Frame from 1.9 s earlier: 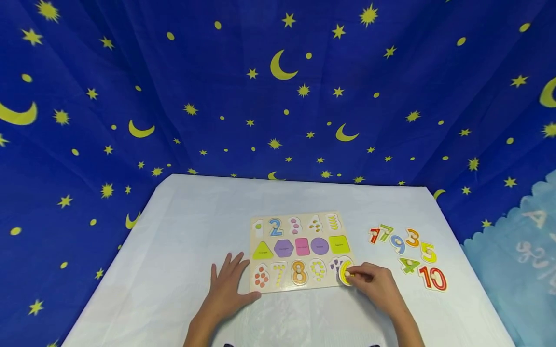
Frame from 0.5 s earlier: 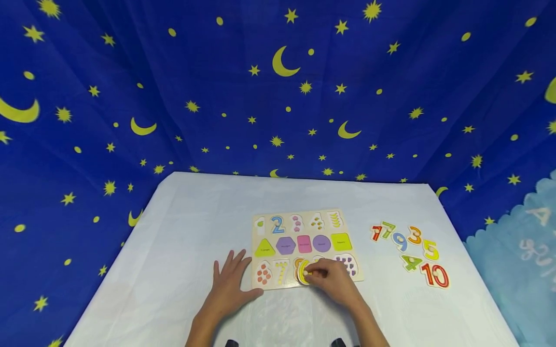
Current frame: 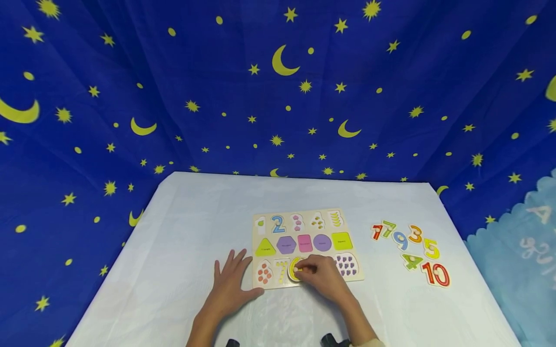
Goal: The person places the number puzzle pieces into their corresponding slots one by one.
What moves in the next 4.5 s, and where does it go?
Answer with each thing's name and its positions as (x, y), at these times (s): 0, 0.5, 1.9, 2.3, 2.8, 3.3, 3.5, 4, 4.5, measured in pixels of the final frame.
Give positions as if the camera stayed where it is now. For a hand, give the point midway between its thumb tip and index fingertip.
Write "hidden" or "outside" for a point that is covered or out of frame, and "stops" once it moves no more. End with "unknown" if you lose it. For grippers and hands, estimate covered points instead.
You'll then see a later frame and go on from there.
yellow number 6 puzzle piece: (295, 270) (284, 270) (265, 274) stops
right hand: (293, 272) (282, 272) (262, 275) (261, 276) (272, 265) (287, 263) (295, 262) (312, 259) (324, 258)

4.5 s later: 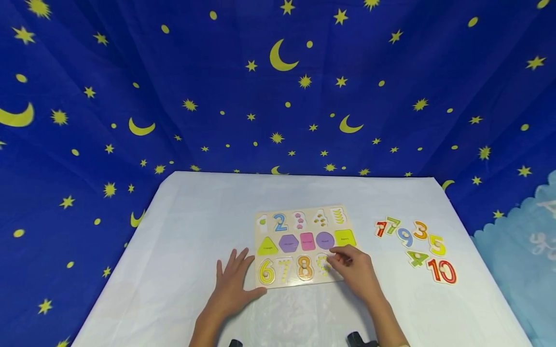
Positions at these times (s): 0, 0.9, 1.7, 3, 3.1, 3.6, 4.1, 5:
green number 4 puzzle piece: (417, 259) (417, 259) (417, 259) (415, 258) (414, 256) (400, 253) (389, 250) (372, 242)
right hand: (327, 257) (367, 254) (410, 252) (416, 257) (414, 255) (400, 251) (390, 247) (373, 241)

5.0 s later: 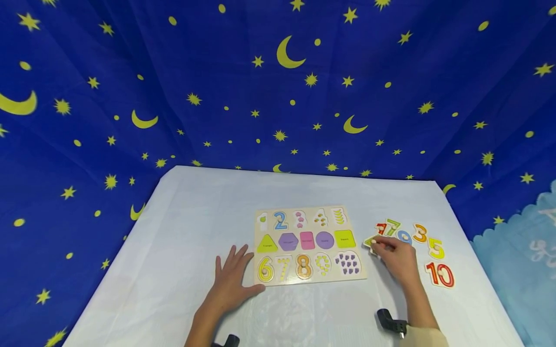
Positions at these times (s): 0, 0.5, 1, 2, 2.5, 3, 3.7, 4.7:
green number 4 puzzle piece: (373, 243) (366, 239) (359, 234) (335, 222) (327, 219) (321, 216) stops
right hand: (373, 242) (364, 238) (358, 234) (334, 223) (326, 220) (320, 217) (317, 218) (331, 223)

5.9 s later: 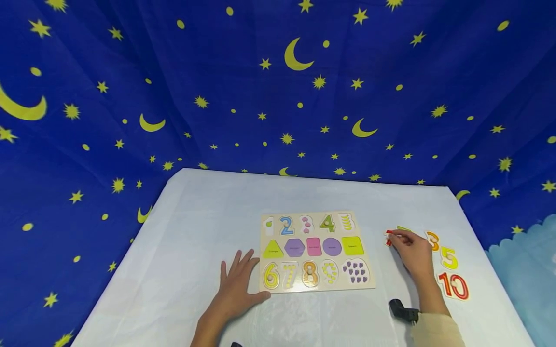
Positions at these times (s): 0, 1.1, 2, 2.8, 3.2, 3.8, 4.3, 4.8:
red number 1 puzzle piece: (390, 237) (389, 238) (367, 232) (345, 232) (335, 231) (322, 230) (312, 229) (298, 228)
right hand: (390, 233) (391, 235) (369, 231) (345, 231) (335, 230) (321, 228) (311, 228) (296, 226)

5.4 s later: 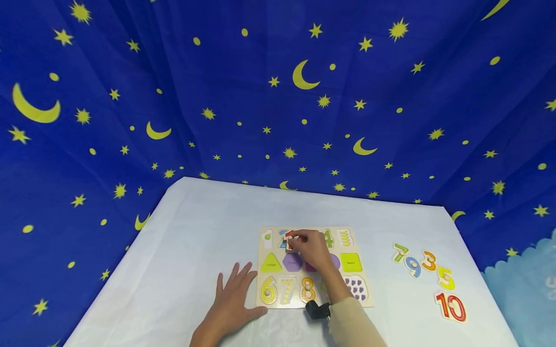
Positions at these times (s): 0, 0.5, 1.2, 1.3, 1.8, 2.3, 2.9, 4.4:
red number 1 puzzle piece: (289, 241) (282, 238) (270, 238) stops
right hand: (287, 238) (279, 237) (267, 236) (267, 236) (265, 237) (265, 238) (277, 238) (322, 246)

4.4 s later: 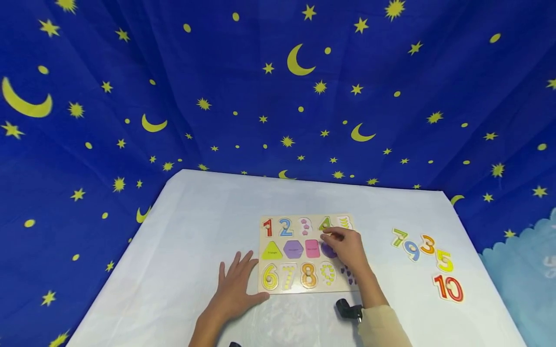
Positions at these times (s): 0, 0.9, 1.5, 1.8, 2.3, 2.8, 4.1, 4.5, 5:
right hand: (321, 234) (346, 234) (370, 234) (382, 233) (401, 236) (403, 236) (404, 235) (400, 234) (392, 233)

